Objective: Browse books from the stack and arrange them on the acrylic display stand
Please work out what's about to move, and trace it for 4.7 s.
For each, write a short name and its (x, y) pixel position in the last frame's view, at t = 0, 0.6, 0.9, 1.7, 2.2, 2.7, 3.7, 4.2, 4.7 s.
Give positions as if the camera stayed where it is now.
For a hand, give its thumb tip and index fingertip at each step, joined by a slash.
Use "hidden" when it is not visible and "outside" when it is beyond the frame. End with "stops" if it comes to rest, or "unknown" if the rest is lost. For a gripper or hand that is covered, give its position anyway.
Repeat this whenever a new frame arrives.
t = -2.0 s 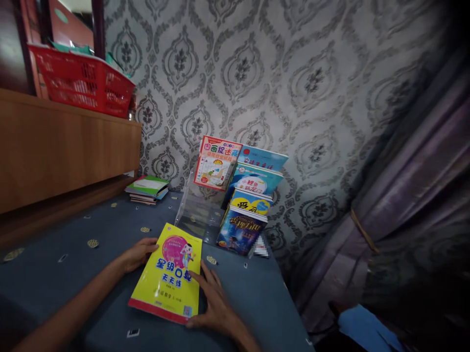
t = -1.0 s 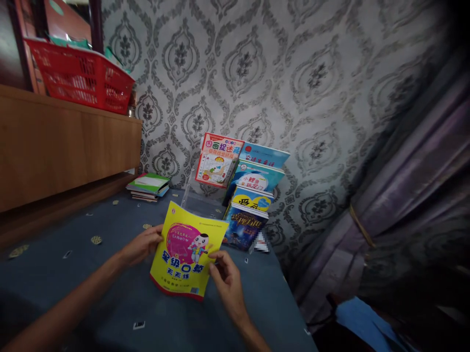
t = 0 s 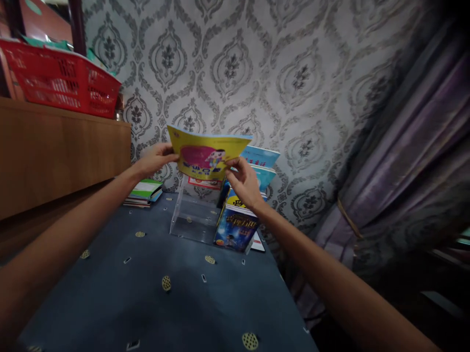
yellow math workbook: (206, 156) (210, 148) (210, 149) (209, 152) (210, 151) (212, 148) (210, 155) (210, 159) (210, 159)
left hand: (182, 158)/(184, 153) (192, 151)/(191, 149) (193, 152)/(193, 150) (194, 155)/(193, 153) (194, 151)/(194, 149) (196, 147)/(197, 145) (202, 150)/(199, 148) (201, 153)/(199, 150) (202, 158)/(200, 153)
right hand: (224, 171)/(228, 168) (226, 161)/(229, 157) (226, 162)/(230, 158) (225, 165)/(228, 162) (231, 158)/(228, 155) (237, 147)/(232, 146) (238, 148)/(233, 145) (240, 144)/(238, 137) (234, 147)/(231, 143)

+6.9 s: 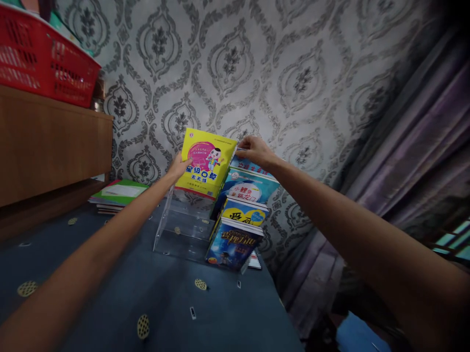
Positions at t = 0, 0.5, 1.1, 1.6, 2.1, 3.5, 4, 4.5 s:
right hand: (236, 154)/(238, 150) (236, 153)/(237, 148) (239, 146)/(236, 147) (240, 145)/(235, 146) (240, 146)/(235, 147) (113, 341)/(97, 343) stops

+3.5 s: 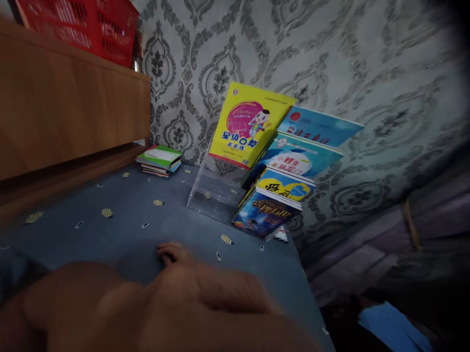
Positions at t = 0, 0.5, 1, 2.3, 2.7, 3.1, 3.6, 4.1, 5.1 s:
green picture puzzle book: (159, 155) (159, 155) (159, 155) (156, 162) (156, 182) (155, 200) (155, 210) (154, 220) (196, 266)
right hand: (163, 257)/(153, 255) (162, 257)/(154, 256) (163, 257)/(154, 255) (166, 257)/(155, 256) (165, 257)/(155, 257) (164, 258)/(154, 257) (168, 251)/(159, 248) (184, 248)/(173, 246) (211, 247)/(202, 243)

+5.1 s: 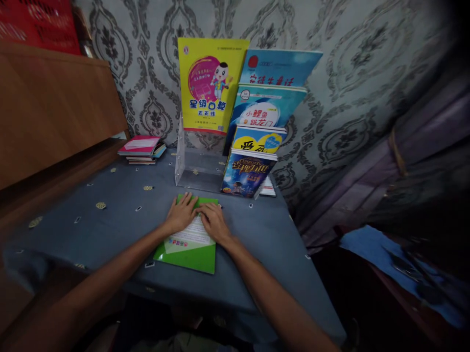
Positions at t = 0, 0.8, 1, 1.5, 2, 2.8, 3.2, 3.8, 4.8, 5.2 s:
green picture puzzle book: (190, 232) (190, 231) (190, 231) (190, 231) (191, 231) (193, 229) (187, 223) (181, 222) (183, 220) (188, 223)
left hand: (197, 209)/(197, 198) (188, 197)/(189, 200) (186, 196)/(186, 199) (186, 196)/(185, 200) (194, 208)/(192, 206) (205, 212)/(207, 204) (200, 210)/(205, 203) (215, 215)/(211, 210) (217, 214)/(210, 213) (205, 206)/(203, 203)
right hand: (202, 214)/(193, 212) (213, 209)/(210, 203) (213, 209)/(210, 203) (213, 208)/(210, 203) (213, 208)/(210, 204) (218, 208)/(217, 203) (222, 207)/(220, 204) (229, 209)/(219, 203) (226, 210)/(217, 197) (218, 211)/(213, 209)

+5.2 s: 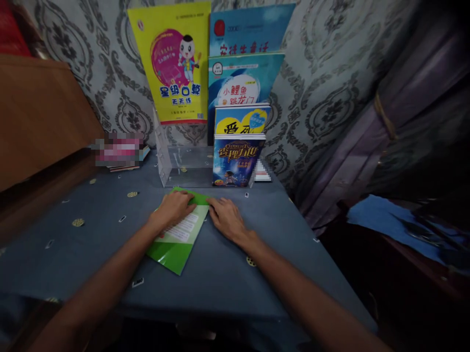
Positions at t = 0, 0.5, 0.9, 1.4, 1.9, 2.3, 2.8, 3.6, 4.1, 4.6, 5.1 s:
green picture puzzle book: (178, 226) (182, 222) (184, 218) (183, 218) (180, 219) (180, 218) (180, 218) (180, 219) (180, 219) (174, 235) (171, 229)
left hand: (195, 204)/(193, 201) (193, 199)/(187, 199) (192, 197)/(186, 196) (191, 198)/(185, 197) (197, 254)/(198, 237) (198, 253)/(198, 243) (197, 250)/(200, 243) (199, 255)/(200, 243) (165, 228)/(169, 215) (168, 253)/(166, 242) (172, 267)/(179, 238)
right hand: (210, 208)/(204, 206) (202, 201)/(196, 193) (203, 199)/(198, 189) (208, 220)/(200, 215) (208, 219)/(200, 215) (209, 222)/(200, 218) (208, 223)/(200, 220) (202, 252)/(194, 221) (203, 250)/(194, 224) (206, 228)/(186, 215) (197, 223)/(184, 212)

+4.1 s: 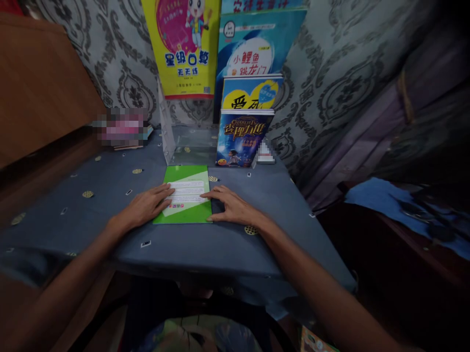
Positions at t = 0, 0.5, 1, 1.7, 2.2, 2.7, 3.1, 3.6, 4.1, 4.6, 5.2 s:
green picture puzzle book: (184, 193) (179, 205) (177, 201) (176, 192) (173, 192) (182, 177) (187, 179) (191, 199) stops
left hand: (170, 200)/(174, 189) (174, 221)/(172, 213) (177, 233)/(184, 209) (191, 220)/(194, 200) (191, 211)/(185, 209) unknown
right hand: (206, 220)/(198, 197) (209, 201)/(191, 189) (201, 197)/(189, 187) (204, 196)/(197, 189) (201, 197)/(197, 194) (214, 186)/(205, 177) (209, 191)/(205, 193) (203, 201)/(214, 200) (194, 190)/(186, 182) (204, 183)/(201, 174) (206, 183)/(204, 173)

